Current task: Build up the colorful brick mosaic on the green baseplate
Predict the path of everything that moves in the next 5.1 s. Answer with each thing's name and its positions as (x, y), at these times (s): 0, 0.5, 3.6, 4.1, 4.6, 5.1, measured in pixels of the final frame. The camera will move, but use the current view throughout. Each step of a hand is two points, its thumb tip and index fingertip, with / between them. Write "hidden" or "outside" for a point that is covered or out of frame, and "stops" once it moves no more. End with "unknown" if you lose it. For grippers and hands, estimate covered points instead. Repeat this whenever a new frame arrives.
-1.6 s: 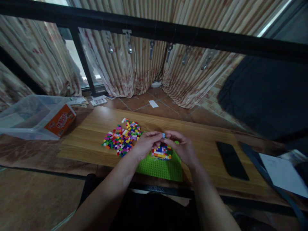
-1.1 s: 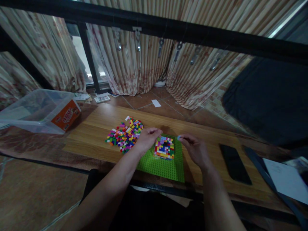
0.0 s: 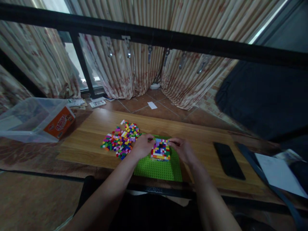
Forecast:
right hand: (168, 143)/(166, 142) (186, 139)/(182, 139) (221, 167)/(220, 160) (228, 153)/(229, 156) (245, 189)/(238, 181) outside

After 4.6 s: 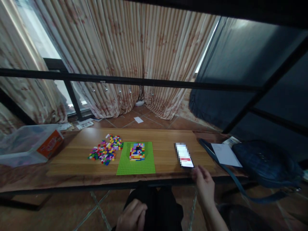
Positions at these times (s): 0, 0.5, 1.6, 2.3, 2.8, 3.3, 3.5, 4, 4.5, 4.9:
small yellow brick: hidden hidden hidden hidden hidden hidden hidden (123, 141) (131, 139) (136, 137)
left hand: (143, 210)/(147, 212) (142, 221)/(144, 227) (129, 168)/(133, 167) (101, 146)/(105, 147) (102, 151)/(106, 151) (117, 145)/(119, 145) (121, 144)/(122, 144) (123, 141)/(123, 143) (124, 140)/(124, 142) (121, 138)/(121, 141)
right hand: (196, 168)/(197, 166) (133, 228)/outside (135, 174)/(132, 172) (115, 159)/(114, 161) (115, 159)/(113, 162) (117, 143)/(118, 142) (120, 142)/(120, 143) (125, 139)/(124, 142) (123, 141)/(123, 143) (136, 137)/(136, 139)

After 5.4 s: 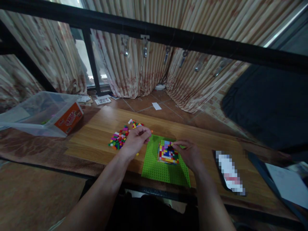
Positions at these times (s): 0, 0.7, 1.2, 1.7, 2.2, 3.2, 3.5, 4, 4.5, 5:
small orange brick: (152, 131) (153, 133) (158, 136) (163, 140) (166, 141) (172, 144) (172, 144) (172, 142) hidden hidden
small purple brick: hidden hidden hidden hidden hidden (159, 138) (158, 138) (159, 139) (161, 140) (173, 141)
left hand: (152, 132)/(151, 135) (154, 133)/(152, 135) (159, 137)/(157, 140) (164, 141)/(164, 142) (167, 143)/(166, 145) (160, 138)/(159, 140) (160, 139)/(159, 140) (160, 140)/(160, 141) (163, 141)/(163, 141) (167, 141)/(167, 139)
right hand: (173, 144)/(172, 145) (170, 145)/(172, 144) (169, 145)/(172, 143) (173, 139)/(172, 141) (167, 141)/(166, 144) (172, 145)/(173, 145) (172, 144)/(174, 145) (170, 145)/(170, 144) (175, 140)/(175, 138) (175, 141)/(174, 140)

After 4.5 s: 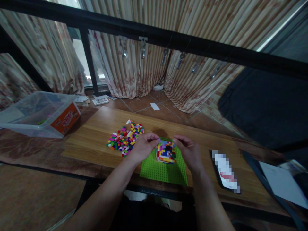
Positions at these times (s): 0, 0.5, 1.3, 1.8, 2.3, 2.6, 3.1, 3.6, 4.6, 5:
small purple brick: (159, 140) (171, 141) (168, 143) (167, 144) (166, 144) hidden hidden hidden hidden hidden
left hand: (161, 141)/(160, 141) (165, 141)/(165, 139) (160, 139)/(159, 139) (159, 140)/(159, 140) (158, 139)/(159, 139) (157, 139)/(158, 139) (157, 139)/(158, 139) (147, 132)/(147, 131) (124, 136)/(129, 132) (125, 137)/(130, 130)
right hand: (173, 139)/(172, 137) (172, 141)/(171, 140) (171, 144)/(168, 146) (171, 144)/(167, 146) (171, 144)/(167, 146) (172, 145)/(168, 147) (176, 144)/(173, 144) (169, 141)/(169, 140) (176, 137)/(171, 140) (176, 137)/(172, 141)

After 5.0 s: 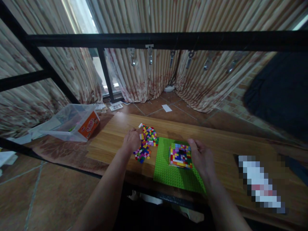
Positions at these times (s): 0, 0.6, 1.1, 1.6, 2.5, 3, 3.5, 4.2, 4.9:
white brick: hidden (167, 141) (174, 142) (174, 142) (168, 140) (167, 139) (165, 139) (169, 142) (176, 145)
yellow brick: hidden (169, 142) (176, 145) (177, 145) (171, 142) (169, 141) (168, 141) (172, 144) (179, 150)
left hand: (138, 140)/(143, 133) (169, 148)/(172, 143) (178, 143)/(177, 143) (179, 143)/(177, 146) (172, 140)/(170, 141) (170, 139)/(169, 141) (167, 139)/(168, 141) (171, 144)/(172, 144) (181, 150)/(179, 149)
right hand: (190, 139)/(186, 143) (178, 141)/(175, 138) (179, 142)/(176, 143) (188, 142)/(184, 143) (185, 147)/(185, 147) (185, 146)/(185, 146) (185, 146)/(184, 146) (186, 144)/(184, 146) (179, 145)/(179, 149)

